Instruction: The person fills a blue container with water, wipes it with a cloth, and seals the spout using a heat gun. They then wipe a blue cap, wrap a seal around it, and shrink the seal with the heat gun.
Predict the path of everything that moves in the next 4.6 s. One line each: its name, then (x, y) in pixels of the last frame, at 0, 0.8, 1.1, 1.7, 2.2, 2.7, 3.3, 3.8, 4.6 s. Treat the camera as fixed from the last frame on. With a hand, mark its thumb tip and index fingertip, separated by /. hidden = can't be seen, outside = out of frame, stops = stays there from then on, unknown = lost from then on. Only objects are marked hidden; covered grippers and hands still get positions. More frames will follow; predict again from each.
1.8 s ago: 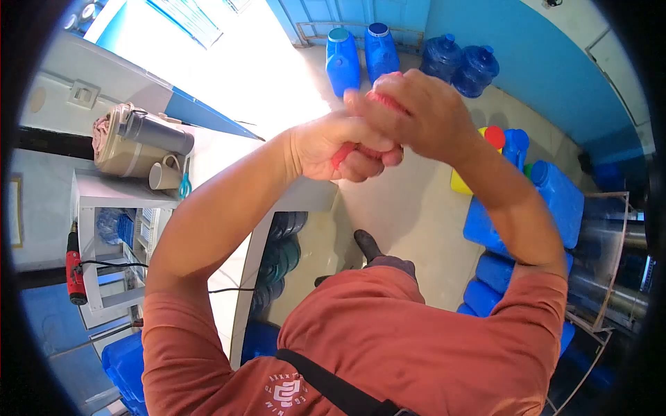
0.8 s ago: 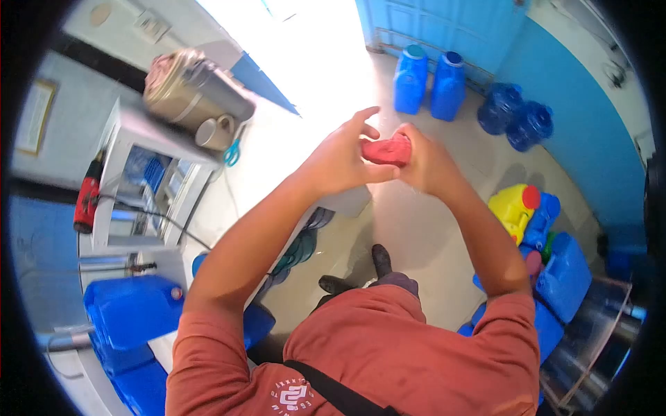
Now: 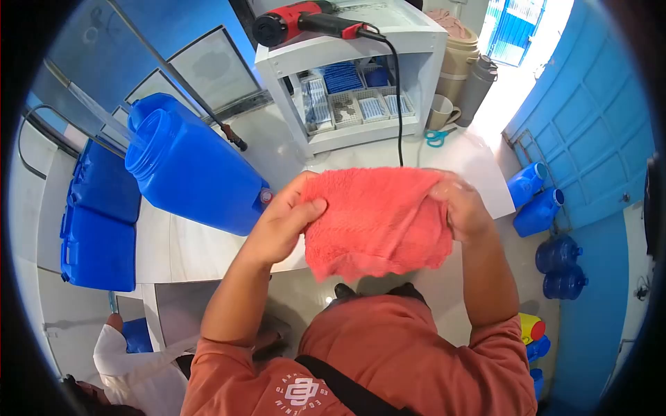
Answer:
red cloth: (377, 220) (343, 183) (399, 191) (333, 169) (307, 154) (304, 116) (317, 124) (389, 194) outside
round blue cap: hidden hidden (330, 199) (319, 162) (320, 164) (320, 168) (331, 165) (297, 184) (343, 205)
left hand: (327, 203)/(339, 187) (291, 140)/(305, 135) (338, 230)/(306, 185) (322, 153)/(333, 138) (274, 141)/(320, 117) (307, 177)/(305, 129) (346, 210)/(304, 133) (301, 196)/(270, 177) (353, 231)/(323, 209)
right hand: (425, 184)/(408, 176) (372, 177)/(345, 175) (420, 200)/(400, 172) (335, 201)/(342, 148) (307, 197)/(292, 156) (324, 127)/(307, 105) (340, 148)/(322, 129) (423, 176)/(388, 167) outside

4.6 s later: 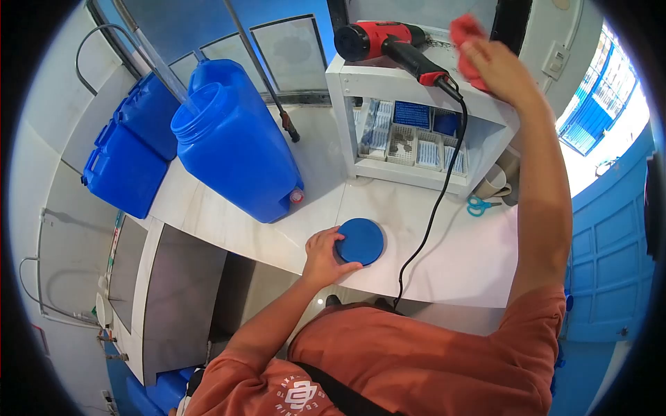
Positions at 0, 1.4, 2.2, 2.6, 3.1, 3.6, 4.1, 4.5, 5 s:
red cloth: (468, 50) (475, 73) stops
round blue cap: (359, 241) (281, 249) (315, 235) (323, 236) (336, 238) (338, 248) (334, 205) (331, 219) (336, 244)
white printed shrink seal: hidden (348, 124) (302, 197) (359, 235) (361, 236) (349, 232) (332, 218) (335, 204) (322, 213)
left hand: (359, 267)/(341, 236) (283, 262)/(290, 252) (298, 202)/(322, 210) (365, 246)/(365, 241) (348, 222)/(351, 227) (342, 215)/(347, 219) (325, 231)/(325, 196) (300, 225)/(318, 193) (295, 238)/(328, 211)
right hand: (478, 39)/(476, 34) (333, 150)/(334, 153) (320, 222)/(321, 220) (371, 245)/(376, 231) (369, 224)/(368, 225) (351, 228)/(363, 224) (360, 238)/(356, 233) (370, 207)/(378, 206) (351, 208)/(341, 194)

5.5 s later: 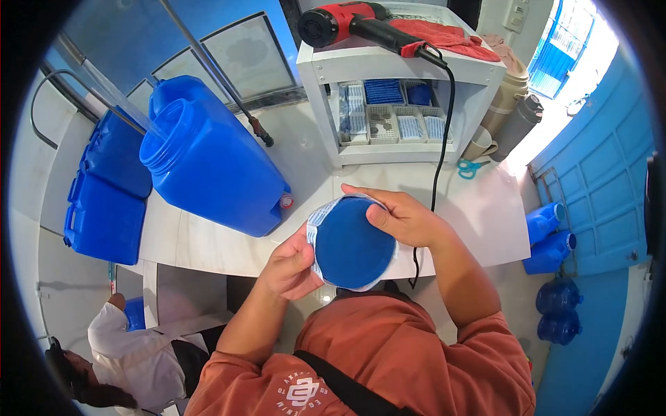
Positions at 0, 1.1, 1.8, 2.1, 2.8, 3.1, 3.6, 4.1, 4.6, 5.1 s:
round blue cap: (353, 243) (351, 231) (308, 231) (297, 224) (287, 151) (295, 143) (298, 146) (297, 172) (302, 201) (287, 143)
white printed shrink seal: (319, 216) (339, 228) (288, 230) (300, 268) (292, 182) (296, 174) (301, 181) (308, 217) (264, 188) (290, 189)
red and black heat gun: (347, 22) (347, 22) (343, 22) (343, 7) (440, 269) (440, 272) (440, 261) (466, 219) (450, 219) (450, 234)
left hand: (307, 249)/(334, 211) (339, 289)/(336, 222) (309, 296)/(283, 236) (262, 272)/(274, 216) (219, 190)/(267, 144) (234, 181)/(277, 132) (237, 178)/(281, 132) (233, 177)/(274, 148) (207, 179)/(293, 153) (240, 172)/(272, 141)
right hand: (363, 207)/(346, 203) (383, 216)/(380, 153) (355, 37)/(386, 18) (363, 34)/(389, 30) (479, 309)/(460, 269) (457, 307)/(442, 274) (450, 304)/(438, 274) (478, 290)/(450, 267) (484, 288)/(452, 257) (484, 287)/(455, 264)

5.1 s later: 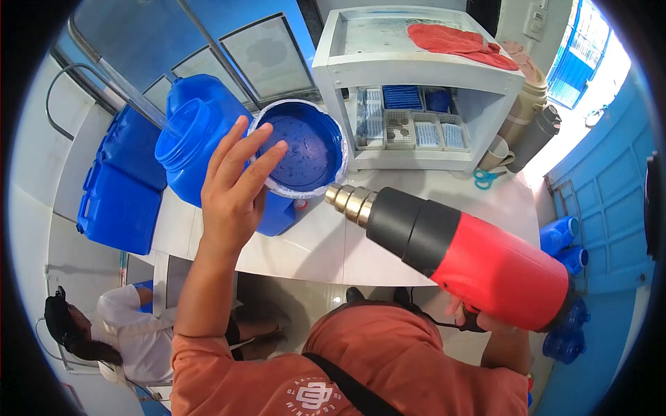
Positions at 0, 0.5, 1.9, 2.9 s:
round blue cap: (300, 148) (305, 155) (348, 225) (348, 225)
white printed shrink seal: (302, 192) (303, 150) (345, 247) (345, 247)
red and black heat gun: (458, 248) (478, 219) (357, 10) (339, 6)
left hand: (252, 175)/(283, 146) (275, 179)/(276, 148) (272, 279)/(265, 259) (198, 92)/(182, 99)
right hand: (487, 305)/(461, 278) (494, 286)/(472, 271) (372, 9)/(388, 1) (270, 125)/(267, 120)

